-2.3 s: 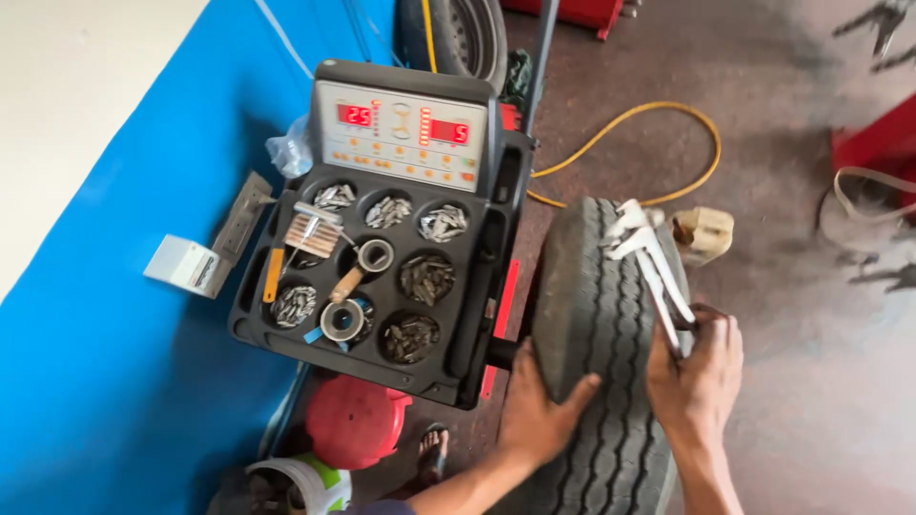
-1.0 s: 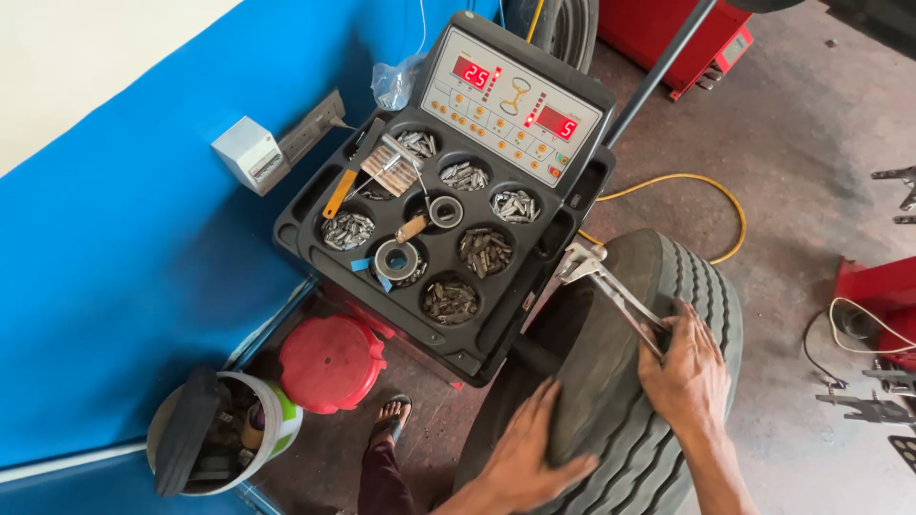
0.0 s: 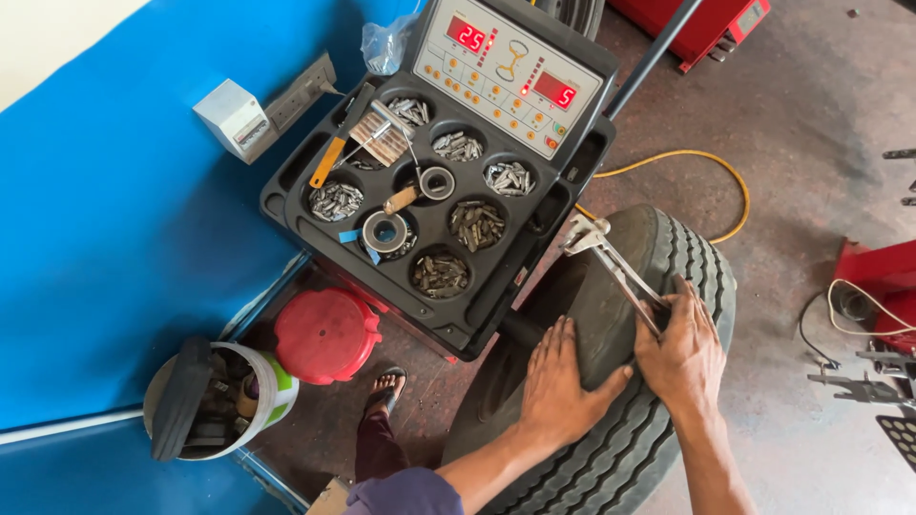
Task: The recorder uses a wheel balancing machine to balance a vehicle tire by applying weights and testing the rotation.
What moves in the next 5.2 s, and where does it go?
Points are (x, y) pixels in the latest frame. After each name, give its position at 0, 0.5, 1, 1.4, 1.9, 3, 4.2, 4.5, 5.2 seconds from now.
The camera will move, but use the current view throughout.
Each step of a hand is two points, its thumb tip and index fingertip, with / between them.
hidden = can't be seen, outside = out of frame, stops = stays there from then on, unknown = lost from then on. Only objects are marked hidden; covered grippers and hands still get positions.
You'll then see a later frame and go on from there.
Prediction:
black tire on steel rim: (598, 369) (597, 370) (597, 373) (589, 378) (588, 373) (588, 329) (585, 353) stops
silver wheel weight pliers: (618, 266) (614, 268) (613, 269) (616, 270) (617, 262) (604, 250) (659, 316) (660, 362) (609, 338)
small metal clip-on wheel weight: hidden hidden hidden hidden hidden (404, 245) (524, 321) (541, 340) (536, 364)
left hand: (627, 375)/(563, 322) (598, 414)/(544, 348) (612, 392)/(555, 331) (615, 390)/(555, 330) (619, 381)/(556, 325) (407, 250)/(405, 244) (520, 319)/(520, 324) (536, 339)/(533, 341) (528, 366)/(530, 364)
right hand: (643, 309)/(680, 278) (641, 308)/(679, 274) (643, 310)/(681, 285) (643, 309)/(675, 293) (644, 304)/(677, 282) (622, 284)/(635, 285) (656, 365)/(661, 358) (650, 379)/(656, 374) (652, 412)/(649, 398)

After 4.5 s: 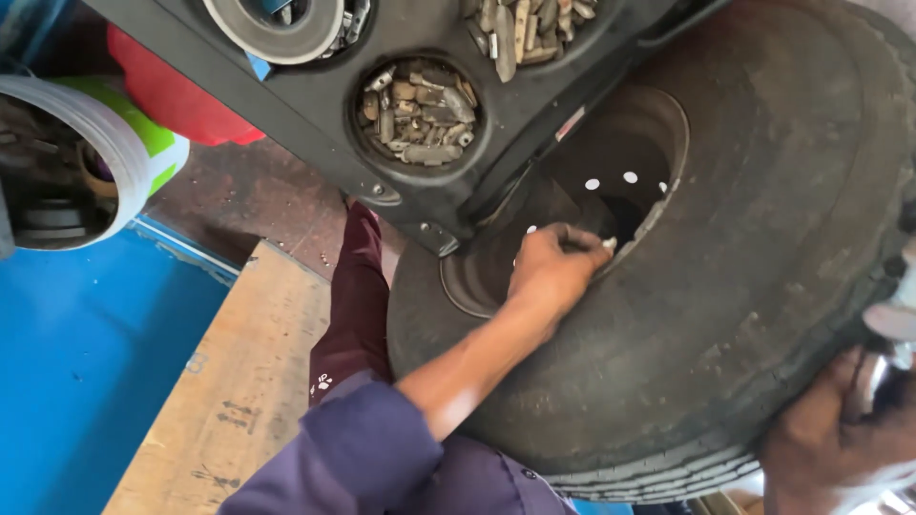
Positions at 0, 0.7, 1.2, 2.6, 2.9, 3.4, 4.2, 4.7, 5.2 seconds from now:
silver wheel weight pliers: (887, 343) (737, 253) (666, 210) (623, 169) (598, 207) (550, 123) (574, 218) (561, 225) (552, 217)
small metal clip-on wheel weight: (610, 245) (588, 280) (584, 267) (581, 265) (582, 269) (575, 265) stops
left hand: (607, 248)/(596, 245) (580, 290)/(581, 284) (575, 277)/(578, 265) (572, 275)/(541, 267) (571, 275)/(539, 270) (528, 265)/(512, 256) (527, 269)/(517, 258) (526, 266)/(516, 260) (531, 273)/(522, 264)
right hand: (852, 373)/(861, 359) (779, 382)/(773, 353) (843, 243)/(800, 211) (739, 272)/(684, 230) (730, 266)/(679, 220) (705, 258)/(656, 192) (696, 275)/(647, 232) (723, 277)/(658, 228) (695, 275)/(623, 238)

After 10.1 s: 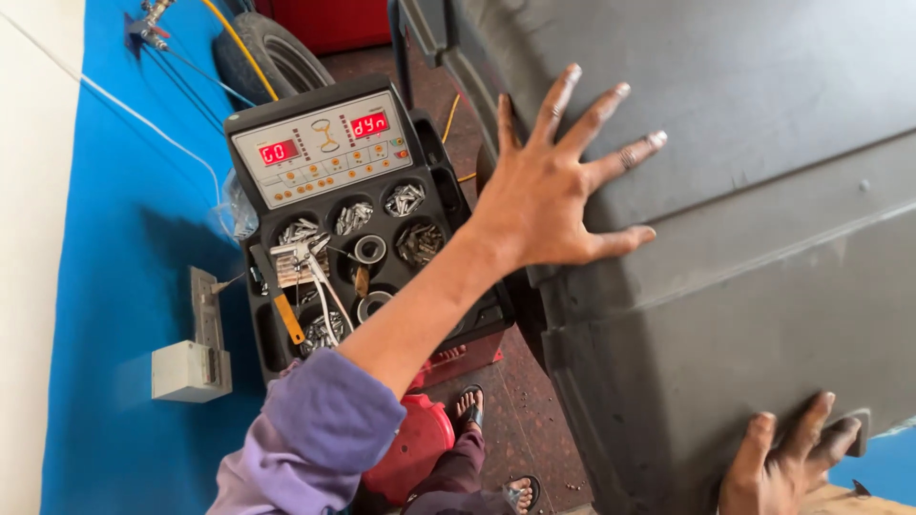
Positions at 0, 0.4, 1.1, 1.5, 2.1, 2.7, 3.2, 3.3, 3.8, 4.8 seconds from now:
dark gray wheel balancer hood: (716, 236) (689, 238) (722, 235) (699, 224) (707, 240) (700, 234) (710, 235) (713, 235) (715, 238) (722, 232)
left hand: (643, 243)/(658, 143) (643, 275)/(662, 175) (649, 274)/(663, 179) (650, 271)/(659, 178) (650, 268)/(660, 179) (648, 268)/(658, 180) (649, 267)/(658, 181) stops
right hand: (752, 419)/(795, 395) (612, 326)/(677, 253) (614, 320)/(669, 253) (613, 320)/(665, 254) (613, 321)/(665, 256) (612, 321)/(663, 259) (614, 320)/(661, 259) (614, 320)/(661, 259) stops

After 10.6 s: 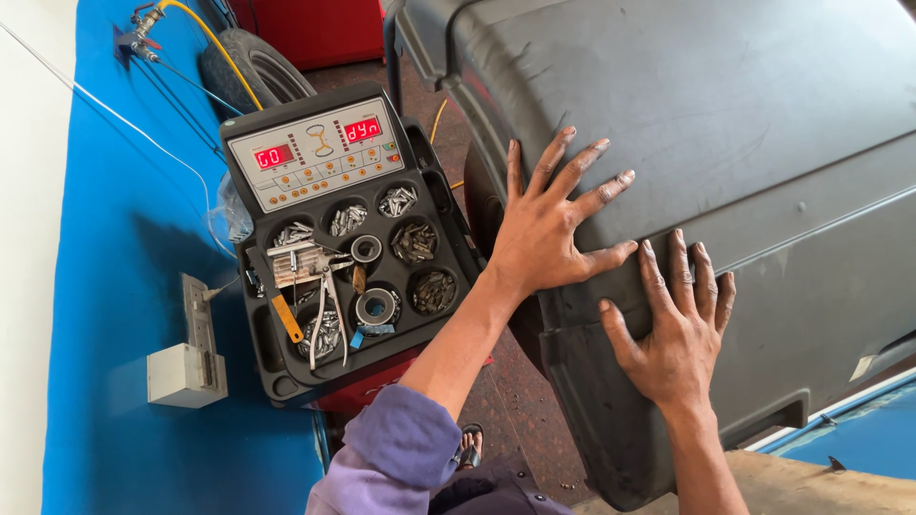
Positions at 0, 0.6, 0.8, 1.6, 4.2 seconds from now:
black tire on steel rim: (487, 215) (487, 215) (487, 215) (487, 215) (586, 187)
dark gray wheel balancer hood: (687, 217) (687, 218) (688, 218) (679, 217) outside
left hand: (634, 252)/(630, 180) (633, 252)/(628, 180) (633, 251)/(628, 180) (629, 255)/(624, 180) (640, 257)/(576, 250)
right hand: (604, 304)/(643, 248) (604, 304)/(644, 246) (603, 304)/(644, 247) (676, 314)/(711, 275) unknown

